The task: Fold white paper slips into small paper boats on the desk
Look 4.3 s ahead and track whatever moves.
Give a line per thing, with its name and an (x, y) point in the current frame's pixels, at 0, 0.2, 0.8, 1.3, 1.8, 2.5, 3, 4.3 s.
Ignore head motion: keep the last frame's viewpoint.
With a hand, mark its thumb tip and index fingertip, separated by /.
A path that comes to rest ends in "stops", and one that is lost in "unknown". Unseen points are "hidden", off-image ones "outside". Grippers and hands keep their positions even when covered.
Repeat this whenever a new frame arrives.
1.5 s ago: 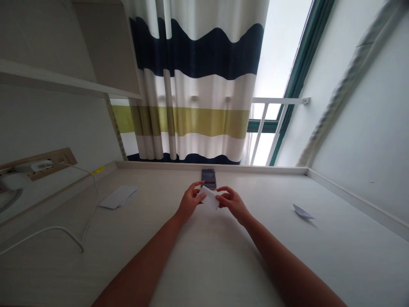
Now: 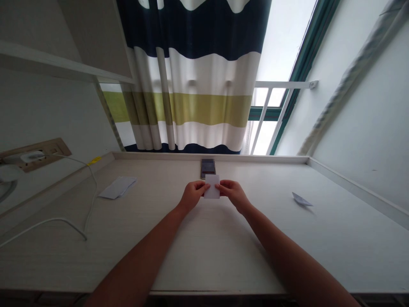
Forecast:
right hand: (215, 185)/(215, 187) (215, 185)/(216, 185) (215, 186)/(217, 186) (215, 186)/(218, 187) (214, 187)/(217, 188) (213, 187)/(216, 188) (213, 188)/(215, 188) (221, 181)/(222, 181)

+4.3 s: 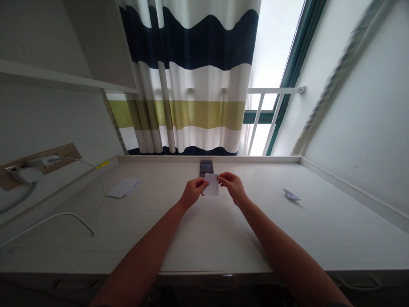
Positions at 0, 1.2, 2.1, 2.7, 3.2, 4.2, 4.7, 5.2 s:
left hand: (209, 183)/(206, 189) (207, 181)/(209, 183) (206, 181)/(209, 178) (202, 181)/(209, 181) (209, 184)/(210, 182) stops
right hand: (217, 177)/(218, 178) (213, 183)/(213, 180) (214, 181)/(213, 180) (215, 180)/(211, 180) (213, 182)/(211, 180) (210, 185)/(210, 182) (211, 184)/(211, 184) (211, 183)/(213, 184)

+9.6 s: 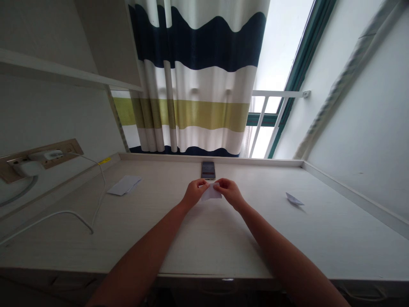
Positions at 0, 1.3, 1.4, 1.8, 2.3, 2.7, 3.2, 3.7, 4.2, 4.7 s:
white paper slip: (212, 192) (205, 191) (205, 191) (205, 190) (206, 185) (211, 188) stops
left hand: (209, 184)/(208, 189) (206, 181)/(206, 185) (206, 181)/(207, 185) (207, 180)/(208, 184) (211, 187)/(206, 176) (214, 191)/(212, 181) (215, 191)/(213, 186) stops
right hand: (214, 186)/(214, 186) (212, 190)/(207, 190) (212, 190)/(207, 190) (212, 191)/(206, 187) (213, 188)/(208, 185) (214, 184)/(214, 185) stops

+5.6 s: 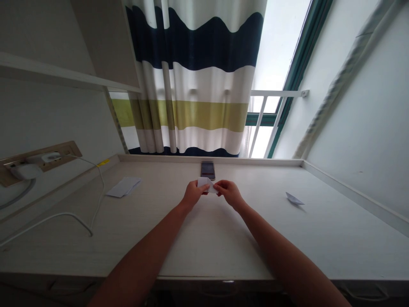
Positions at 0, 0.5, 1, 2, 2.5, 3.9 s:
white paper slip: (207, 185) (212, 189) (214, 190) stops

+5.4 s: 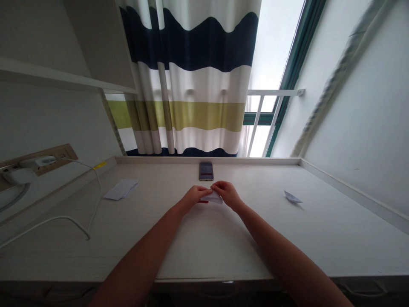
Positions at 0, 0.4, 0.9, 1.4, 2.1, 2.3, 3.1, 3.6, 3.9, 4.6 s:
white paper slip: (212, 196) (212, 196) (213, 195) (213, 195) (214, 195) (214, 195) (207, 188) (204, 189) (205, 191) (209, 188)
left hand: (214, 190)/(214, 193) (214, 190)/(214, 194) (214, 189)/(212, 194) (214, 188)/(215, 193) (211, 190)/(204, 199) (211, 188)/(206, 198) (208, 185)/(208, 188) (207, 185)/(206, 187) (209, 186)/(207, 189) (213, 192)/(213, 189)

